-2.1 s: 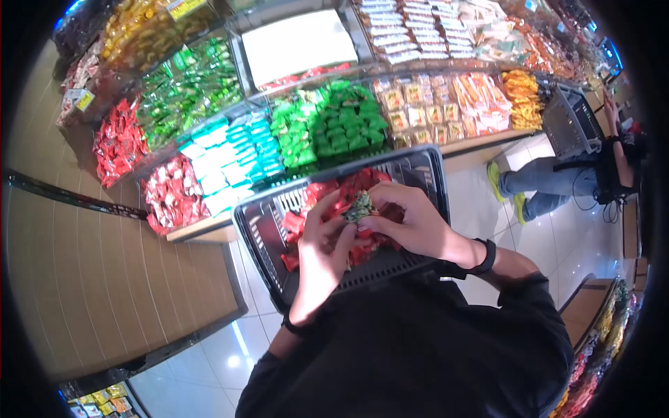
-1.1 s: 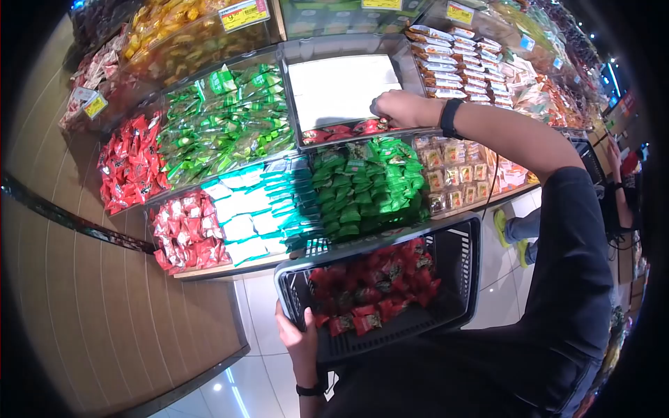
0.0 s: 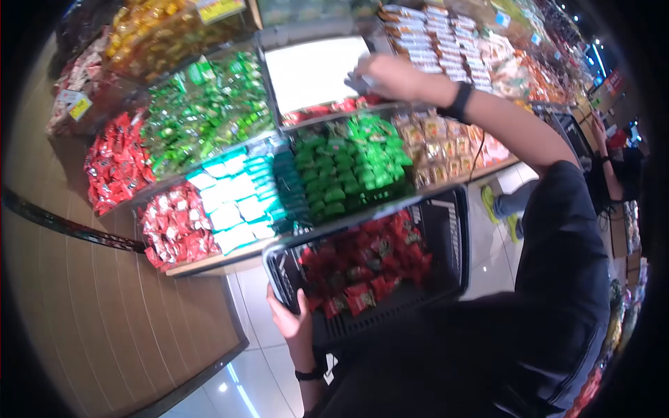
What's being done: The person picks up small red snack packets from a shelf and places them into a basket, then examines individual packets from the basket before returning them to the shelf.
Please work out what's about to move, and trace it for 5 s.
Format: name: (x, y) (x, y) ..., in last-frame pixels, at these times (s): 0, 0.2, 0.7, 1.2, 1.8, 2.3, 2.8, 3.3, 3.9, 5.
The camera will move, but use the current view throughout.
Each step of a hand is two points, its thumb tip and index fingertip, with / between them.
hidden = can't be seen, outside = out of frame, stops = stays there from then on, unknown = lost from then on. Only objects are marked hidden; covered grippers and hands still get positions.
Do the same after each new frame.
small red snack packet: hidden hidden hidden (408, 242) (380, 268) (334, 289) (350, 261) hidden hidden hidden
left hand: (298, 292)/(269, 282) (304, 290)/(275, 281) (304, 294)/(275, 283) (374, 265)/(374, 252) (373, 266)/(367, 252) (335, 287)/(328, 272) (359, 262)/(350, 245) (360, 265)/(343, 240) (304, 309)/(277, 299) (296, 307)/(287, 306)
right hand: (373, 93)/(366, 85) (433, 225)/(431, 219) (391, 231)/(400, 208) (409, 252)/(410, 233) (400, 266)/(399, 249) (390, 254)/(390, 235) (390, 268)/(387, 241) (393, 265)/(400, 231) (448, 247)/(462, 223) (462, 246)/(465, 238)

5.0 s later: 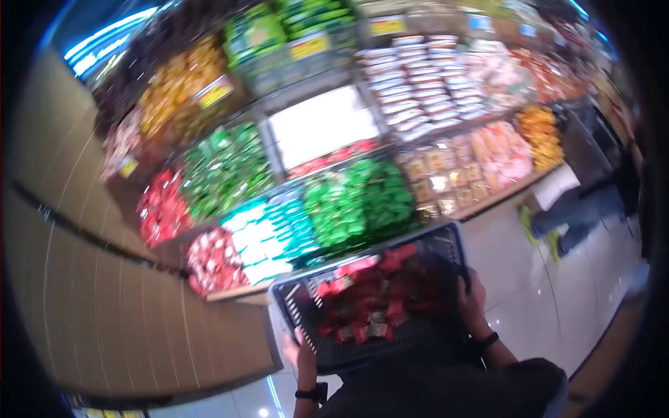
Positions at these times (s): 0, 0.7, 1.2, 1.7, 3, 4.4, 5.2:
small red snack packet: (365, 145) (365, 145) (365, 145) (365, 145) (369, 145) (343, 123) (369, 143)
left hand: (298, 329)/(293, 328) (298, 329)/(288, 324) (298, 329)/(286, 324) (303, 330)/(286, 324) (361, 149)/(366, 143) (338, 127)/(338, 122) (363, 144)/(366, 138)
right hand: (462, 279)/(466, 270) (485, 284)/(505, 253) (556, 399)/(570, 380) unknown

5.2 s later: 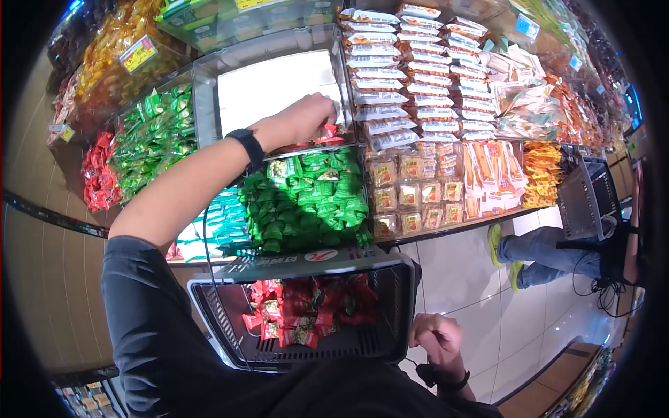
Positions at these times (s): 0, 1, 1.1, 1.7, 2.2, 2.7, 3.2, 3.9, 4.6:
dark gray shopping basket: (303, 309) (303, 312) (301, 314) (303, 304) (301, 305) (303, 306) (300, 305) (289, 316) (289, 316)
small red snack packet: hidden hidden hidden hidden (321, 282) (289, 312) (312, 134) (235, 344) (233, 336)
left hand: (322, 132)/(326, 125) (253, 158)/(253, 156) (199, 235)/(203, 235) (232, 355)/(217, 340) (230, 349)/(222, 338) (230, 340)/(222, 333) (230, 339)/(224, 334) (231, 339)/(240, 324) (235, 332)/(242, 323)
right hand: (420, 331)/(422, 338) (392, 333)/(398, 334) (389, 329)/(394, 337) (315, 291)/(339, 256) (293, 304)/(320, 267) (279, 320)/(273, 303) (319, 130)/(311, 127) (252, 364)/(245, 350) (261, 343)/(275, 342)

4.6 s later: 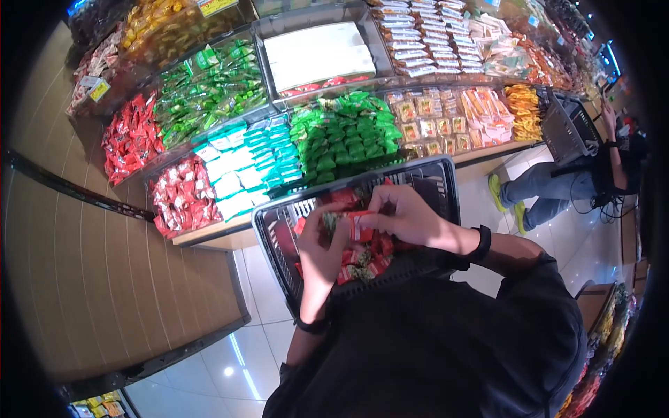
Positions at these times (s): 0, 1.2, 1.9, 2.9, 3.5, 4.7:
small red snack packet: (330, 227) (307, 200) (354, 161) (357, 74) (357, 78) (327, 74)
small red snack packet: (361, 225) (346, 84) (346, 84) (346, 84) (346, 84) hidden
left hand: (334, 218)/(339, 209) (306, 212)/(289, 192) (317, 237)/(293, 214) (278, 257)/(269, 251) stops
right hand: (364, 222)/(375, 219) (341, 84)/(341, 88) (364, 161)/(365, 149) (368, 76)/(362, 71) (366, 75)/(362, 72) (333, 68)/(333, 68)

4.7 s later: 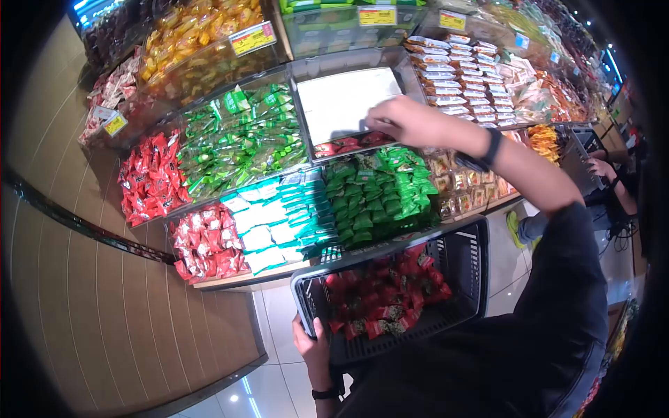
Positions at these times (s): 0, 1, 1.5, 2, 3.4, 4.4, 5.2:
dark gray shopping basket: (390, 292) (391, 295) (391, 296) (393, 291) (403, 290) (397, 291) (407, 287)
small red snack packet: (376, 138) (413, 127) (410, 131) (411, 133) hidden (406, 131) (406, 131)
left hand: (318, 321)/(302, 314) (402, 127)/(406, 119) (412, 131)/(406, 127) (414, 132)/(410, 126) (301, 327)/(285, 314) (318, 329)/(308, 326) (330, 333)/(314, 326)
right hand: (384, 131)/(383, 131) (472, 294)/(485, 275) (473, 293)/(483, 278) (473, 290)/(482, 277) (471, 289)/(478, 263) (476, 285)/(487, 267) (479, 287)/(488, 277)

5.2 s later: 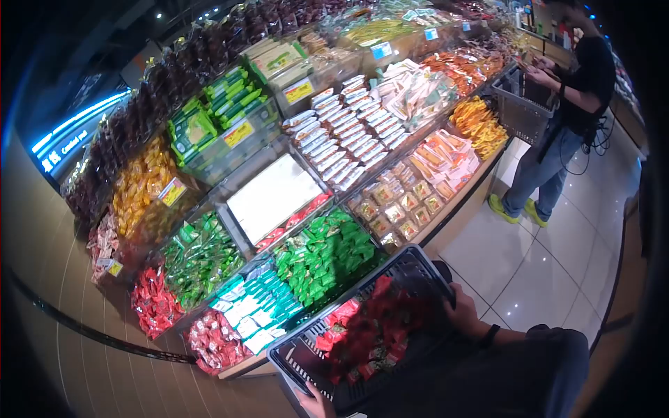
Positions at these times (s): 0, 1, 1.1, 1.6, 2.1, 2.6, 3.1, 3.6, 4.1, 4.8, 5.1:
right hand: (444, 300)/(450, 286) (445, 302)/(450, 291) (445, 300)/(449, 289) (443, 299)/(448, 289) (444, 296)/(447, 289) (444, 297)/(447, 291) (371, 330)/(363, 308) (367, 323)/(360, 300) (378, 295)/(383, 277) (380, 300)/(386, 284) (384, 294)/(384, 283)

